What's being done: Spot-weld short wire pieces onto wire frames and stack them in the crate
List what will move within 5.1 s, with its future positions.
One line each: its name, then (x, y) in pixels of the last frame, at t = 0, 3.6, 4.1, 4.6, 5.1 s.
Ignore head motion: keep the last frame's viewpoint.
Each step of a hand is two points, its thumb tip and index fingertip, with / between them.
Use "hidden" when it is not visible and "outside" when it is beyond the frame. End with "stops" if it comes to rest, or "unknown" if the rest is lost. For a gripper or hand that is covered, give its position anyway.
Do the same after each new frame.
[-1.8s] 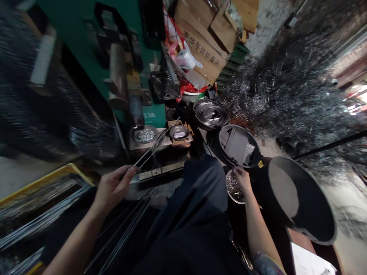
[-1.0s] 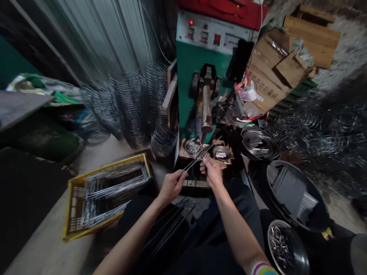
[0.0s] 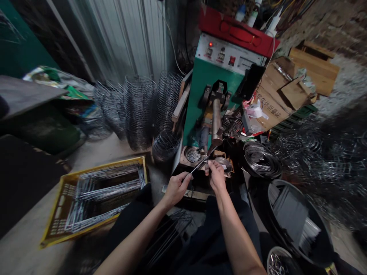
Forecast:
rectangular wire frame: hidden hidden (189, 204) (211, 238) (201, 243)
right hand: (209, 161)/(209, 166) (281, 212)/(283, 214) (298, 209)/(294, 209) unknown

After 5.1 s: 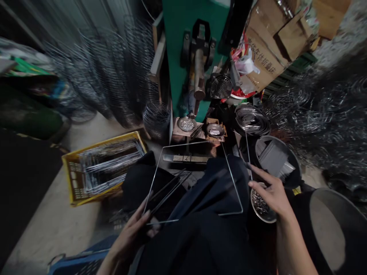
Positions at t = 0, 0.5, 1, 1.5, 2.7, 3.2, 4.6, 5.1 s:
rectangular wire frame: (195, 182) (194, 164) (196, 164) (198, 163) (198, 162) (199, 161) (194, 112) (189, 95)
straight wire crossbar: (249, 157) (196, 159) (197, 158) (197, 157) (191, 158) (200, 157) (195, 112) (188, 92)
left hand: (155, 208)/(152, 193) (159, 197)/(150, 181) (161, 194)/(153, 179) (167, 192)/(158, 179) (168, 192)/(158, 178) (167, 195)/(157, 179) (170, 137)/(160, 125) (167, 114)/(157, 105)
right hand: (249, 181)/(249, 165) (205, 199)/(196, 182) (203, 201)/(196, 183) (202, 198)/(196, 179) (198, 195)/(191, 178) (206, 199)/(199, 182) (198, 142)/(200, 132) (190, 107)/(193, 111)

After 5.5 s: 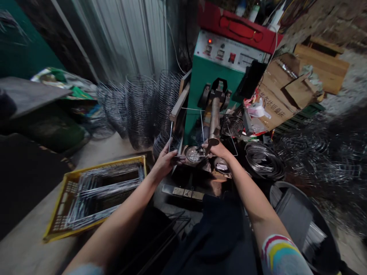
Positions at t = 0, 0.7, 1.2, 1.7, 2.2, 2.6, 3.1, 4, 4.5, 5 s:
rectangular wire frame: (202, 133) (202, 136) (198, 220) (207, 182) (203, 183) (202, 186) (200, 174) (200, 162) (204, 158) (204, 160)
straight wire crossbar: (202, 131) (202, 135) (199, 227) hidden hidden hidden hidden hidden hidden hidden
short wire piece: hidden hidden hidden hidden (302, 271) (217, 191) (204, 174) (205, 161) (209, 159) hidden
left hand: (178, 151)/(172, 140) (178, 153)/(171, 142) (151, 180)/(157, 173) (191, 203)/(189, 200) (196, 199)/(191, 202) (191, 197)/(188, 204) (182, 191)/(181, 199) (186, 174)/(185, 181) unknown
right hand: (203, 146)/(205, 148) (225, 144)/(227, 144) (255, 239)/(250, 236) outside (300, 267)/(298, 266) (219, 190)/(216, 192) (204, 175)/(204, 180) (206, 160)/(206, 165) (211, 158)/(212, 162) (210, 169)/(210, 174)

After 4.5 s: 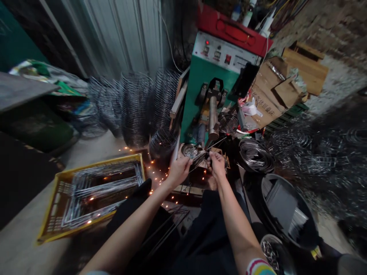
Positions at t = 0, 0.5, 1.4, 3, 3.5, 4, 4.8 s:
rectangular wire frame: (204, 153) (203, 155) (93, 199) hidden hidden hidden hidden
rectangular wire frame: hidden hidden hidden (172, 196) (177, 192) (187, 186) (206, 229)
straight wire crossbar: hidden hidden hidden hidden (301, 203) (262, 189) (215, 223)
right hand: (210, 152)/(210, 156) (209, 161)/(209, 167) (248, 208)/(250, 208) unknown

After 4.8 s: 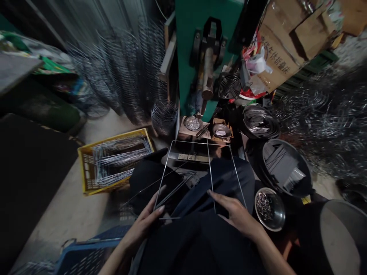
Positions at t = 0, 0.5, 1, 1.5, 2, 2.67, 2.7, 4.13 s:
rectangular wire frame: (202, 180) (198, 169) (203, 167) (203, 167) (204, 168) (203, 161) (203, 161) (196, 100)
straight wire crossbar: (211, 176) (201, 160) (212, 161) (201, 161) (188, 165) (205, 158) (205, 158) (197, 99)
left hand: (164, 205)/(163, 188) (166, 199)/(160, 184) (170, 195)/(163, 179) (168, 197)/(161, 181) (171, 195)/(163, 179) (169, 192)/(161, 175) (169, 192)/(161, 175) (173, 118)/(166, 108)
right hand: (217, 214)/(209, 191) (207, 207)/(198, 182) (215, 202)/(208, 180) (207, 202)/(200, 180) (200, 209)/(193, 184) (210, 201)/(202, 178) (211, 201)/(202, 178) (206, 123)/(207, 113)

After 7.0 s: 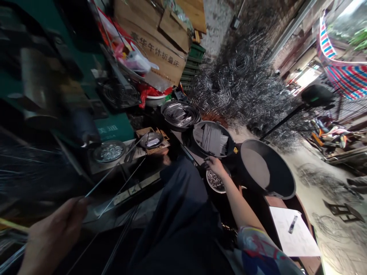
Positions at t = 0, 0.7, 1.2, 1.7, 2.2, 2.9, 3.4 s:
rectangular wire frame: hidden hidden hidden hidden (83, 169) (72, 163) (68, 163)
short wire piece: hidden hidden hidden (112, 165) (97, 166) (82, 163) (81, 157)
right hand: (208, 162)/(204, 160) (187, 166)/(186, 167) (176, 165)/(179, 165) (109, 165)/(114, 168) (93, 166)/(102, 169) (80, 160)/(91, 163) (78, 154)/(91, 157)

